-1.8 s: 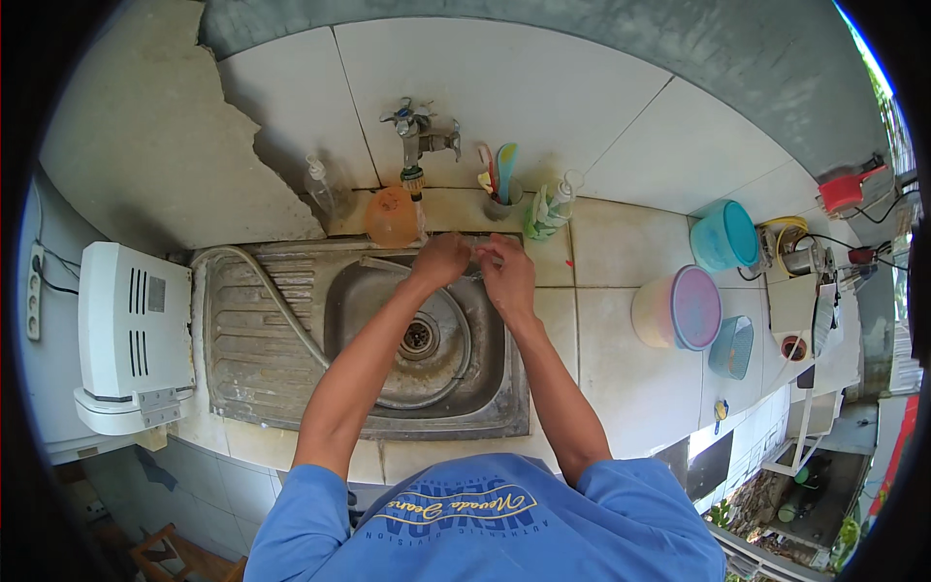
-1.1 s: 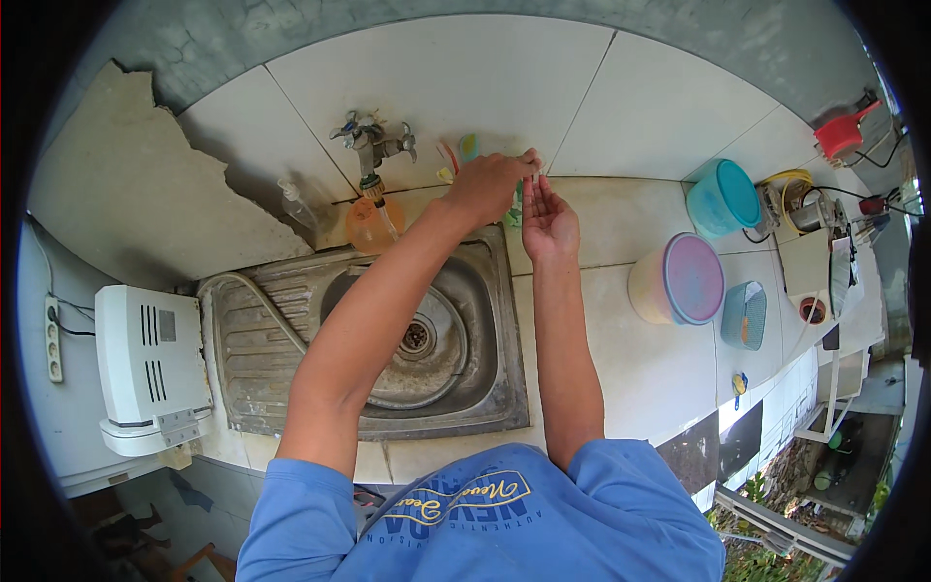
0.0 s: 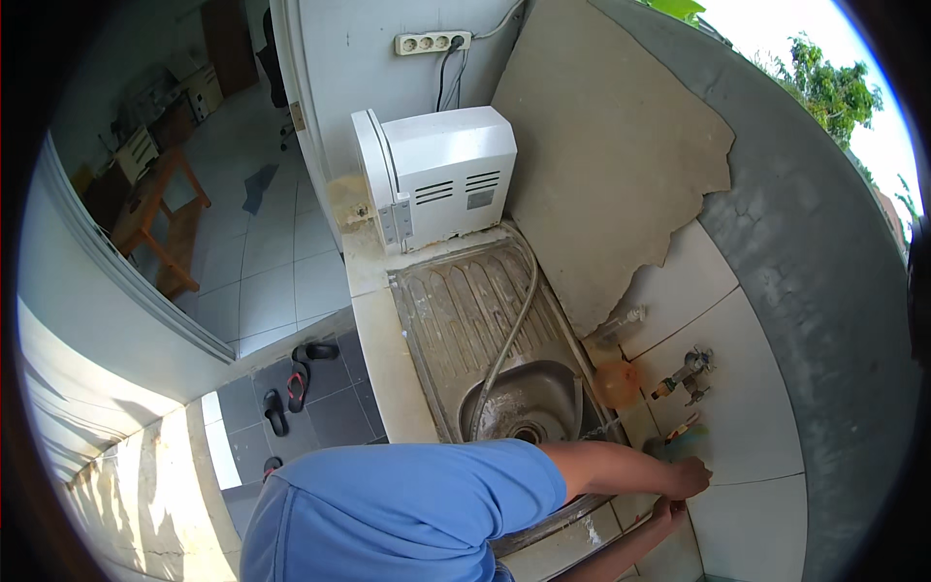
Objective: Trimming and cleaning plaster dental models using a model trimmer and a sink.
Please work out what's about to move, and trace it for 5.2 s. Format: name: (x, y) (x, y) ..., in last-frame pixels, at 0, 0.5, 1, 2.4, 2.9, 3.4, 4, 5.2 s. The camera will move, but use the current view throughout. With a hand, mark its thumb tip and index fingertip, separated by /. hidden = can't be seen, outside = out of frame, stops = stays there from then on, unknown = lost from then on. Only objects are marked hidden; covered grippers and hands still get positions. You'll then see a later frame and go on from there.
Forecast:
left hand: (682, 487)/(694, 479) (605, 427)/(613, 435) (594, 406)/(606, 403) (604, 422)/(616, 415) (599, 411)/(609, 407) (629, 410)/(646, 393) (635, 374)/(623, 377) (601, 381)/(609, 363)
right hand: (673, 497)/(676, 487) (574, 472)/(597, 454) (596, 464)/(606, 437) (559, 419)/(586, 409) (571, 397)/(591, 383) (579, 378)/(590, 359) (598, 424)/(595, 392) (562, 379)/(585, 371)

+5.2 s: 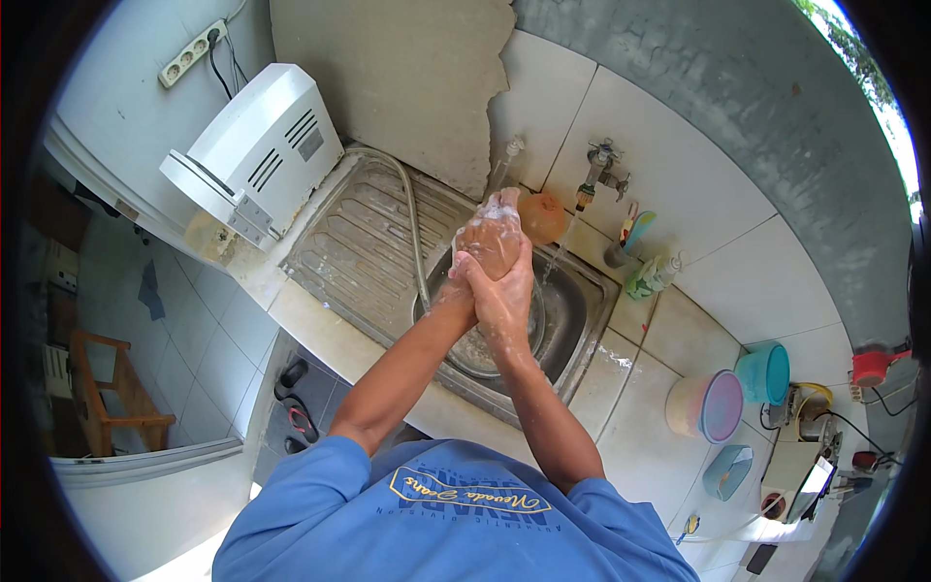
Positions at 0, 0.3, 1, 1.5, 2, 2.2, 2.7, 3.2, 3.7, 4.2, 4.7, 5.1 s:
left hand: (522, 223)/(520, 202) (517, 192)/(532, 168) (530, 245)/(535, 253) (551, 245)/(552, 240) (540, 246)/(543, 244) (543, 240)/(554, 250) (545, 276)/(570, 301) (546, 224)/(575, 242) (585, 240)/(583, 243) (563, 258)/(565, 264) (571, 210)/(579, 215) (548, 222)/(562, 229)
right hand: (480, 244)/(501, 223) (529, 218)/(495, 220) (528, 255)/(529, 253) (550, 266)/(544, 257) (549, 253)/(543, 253) (557, 245)/(548, 248) (571, 204)/(567, 214) (565, 249)/(566, 248) (523, 264)/(511, 261) (557, 243)/(546, 250) (536, 269)/(504, 268) (537, 265)/(514, 260)

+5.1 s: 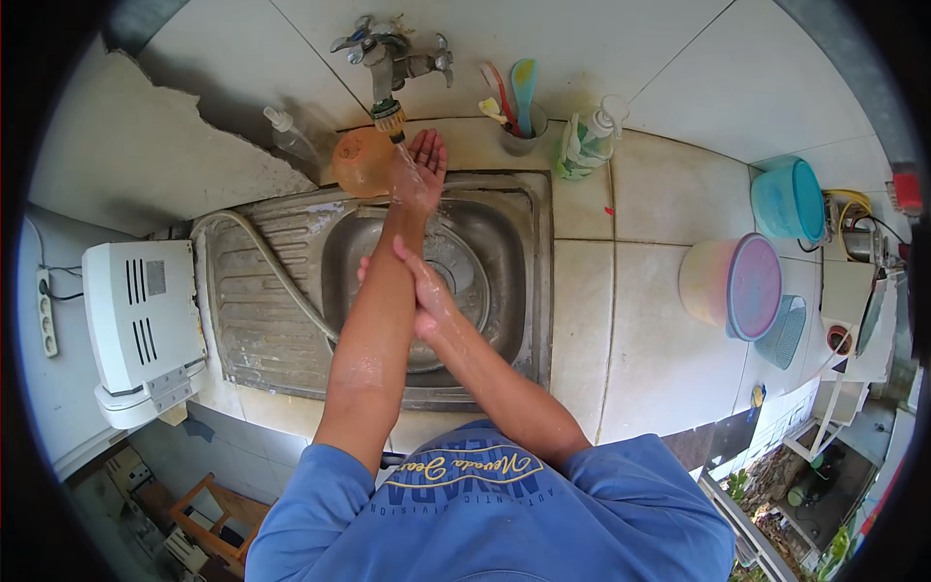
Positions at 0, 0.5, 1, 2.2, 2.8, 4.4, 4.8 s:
left hand: (415, 144)/(439, 138) (447, 176)/(440, 162) (435, 164)/(436, 151) (459, 171)/(464, 169) (472, 132)/(478, 133) (456, 146)/(458, 154) (467, 125)/(473, 126)
right hand: (411, 231)/(385, 239) (428, 165)/(427, 158) (433, 164)/(409, 152) (451, 167)/(429, 179) (416, 204)/(417, 209) (447, 152)/(423, 163) (418, 229)/(401, 235)

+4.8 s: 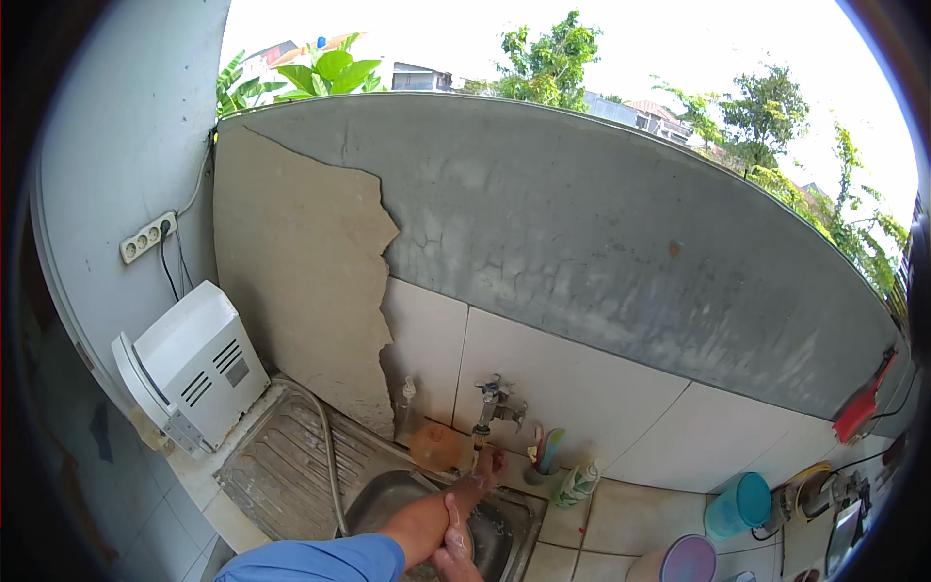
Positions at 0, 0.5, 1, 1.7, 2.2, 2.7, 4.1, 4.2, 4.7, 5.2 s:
left hand: (496, 450)/(500, 453) (478, 466)/(477, 456) (463, 463)/(493, 481) (486, 503)/(495, 511) (488, 492)/(483, 496) (484, 492)/(482, 488) (493, 501)/(480, 475) (504, 508)/(486, 480) (506, 492)/(498, 467) (453, 477)/(472, 478)
right hand: (450, 499)/(430, 499) (461, 420)/(477, 417) (520, 441)/(509, 438) (488, 439)/(489, 444) (464, 490)/(461, 484) (467, 460)/(471, 456) (454, 500)/(457, 476) (450, 499)/(453, 474) (448, 514)/(454, 483) (463, 468)/(462, 462)

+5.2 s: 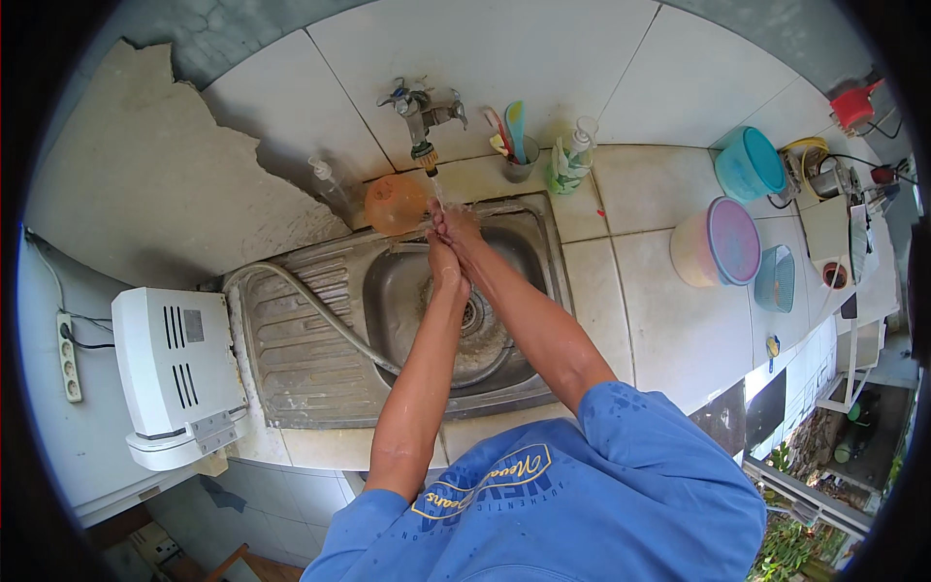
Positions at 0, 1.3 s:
right hand: (431, 211)/(426, 206) (415, 217)/(417, 233)

